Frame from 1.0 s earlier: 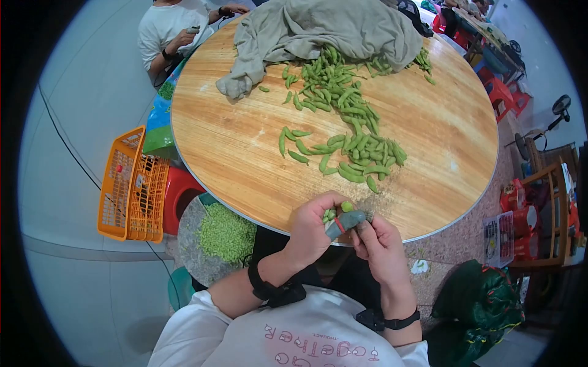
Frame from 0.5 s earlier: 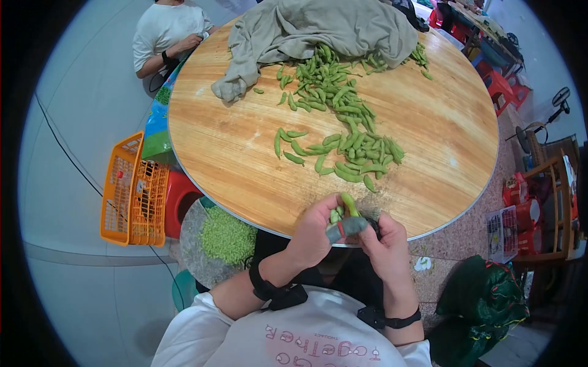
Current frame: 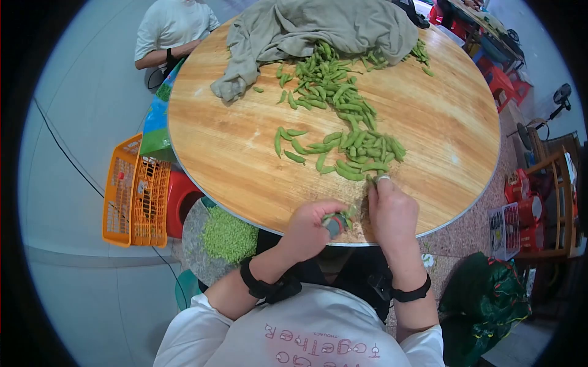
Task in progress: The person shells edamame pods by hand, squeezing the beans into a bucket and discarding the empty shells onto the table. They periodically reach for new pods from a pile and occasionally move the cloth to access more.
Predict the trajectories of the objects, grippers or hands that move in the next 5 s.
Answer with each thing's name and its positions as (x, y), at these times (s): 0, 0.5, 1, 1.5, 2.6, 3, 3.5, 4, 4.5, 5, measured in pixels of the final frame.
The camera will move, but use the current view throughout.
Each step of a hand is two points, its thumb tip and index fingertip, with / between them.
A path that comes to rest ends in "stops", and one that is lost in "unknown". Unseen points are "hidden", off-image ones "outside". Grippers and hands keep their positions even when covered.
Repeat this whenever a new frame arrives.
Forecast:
green edamame pod: (371, 181) (361, 218) (317, 187) (299, 213) (338, 249) hidden hidden hidden hidden hidden
curved green edamame pod: (321, 161) (321, 161) (321, 161) (321, 161) (334, 156) (350, 215) (358, 225) (357, 210) hidden hidden
green edamame pod: hidden hidden hidden hidden hidden hidden hidden hidden (365, 203) (362, 232)
handful of shelled edamame beans: (327, 218) (338, 231) (293, 197) hidden (318, 232) (317, 211) (328, 213) (338, 215) (332, 206) (331, 208)
left hand: (341, 221)/(348, 214) (352, 232)/(357, 214) (314, 198)/(317, 191) (294, 204)/(302, 200) (328, 242)/(343, 226) (339, 217)/(343, 199) (352, 219)/(356, 211) (364, 225)/(358, 209) (353, 212)/(357, 199) (345, 217)/(355, 212)
right hand: (373, 188)/(382, 190) (371, 212)/(369, 216) (335, 199)/(326, 215) (317, 209)/(312, 215) (339, 160)/(347, 158) (354, 213)/(351, 224) (366, 220)/(360, 229) (371, 216)/(369, 222) (375, 208)/(378, 212) (367, 227)/(364, 235)

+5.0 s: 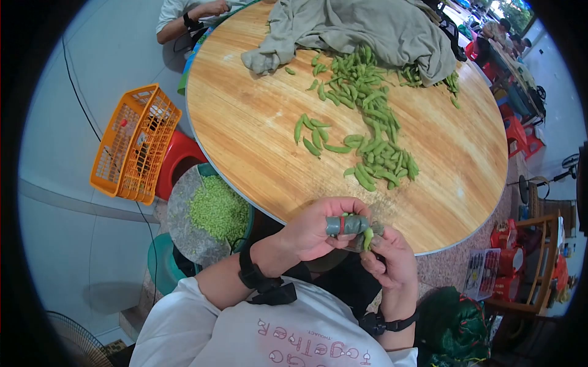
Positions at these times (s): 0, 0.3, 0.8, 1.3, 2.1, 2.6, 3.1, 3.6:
green edamame pod: (367, 239) (359, 232) (334, 216) hidden hidden hidden hidden hidden
green edamame pod: (364, 181) (364, 181) (356, 184) (357, 219) (356, 208) hidden hidden hidden
green edamame pod: hidden hidden hidden (355, 195) (359, 197) (362, 198) (369, 212) (347, 245)
handful of shelled edamame beans: (340, 208) (340, 209) (309, 208) (331, 202) (344, 211) (345, 205) (346, 210) hidden
left hand: (355, 220)/(365, 218) (360, 222)/(357, 212) (330, 211)/(342, 199) (349, 212)/(354, 205) (367, 229)/(367, 216) (356, 214)/(366, 190) (358, 225)/(375, 203) (351, 238)/(370, 216)
right hand: (372, 235)/(367, 242) (364, 224)/(366, 234) (364, 200)/(377, 196) (369, 222)/(356, 226) (368, 223)/(364, 228) (374, 208)/(373, 216) (370, 217)/(374, 215) (368, 220)/(368, 226)

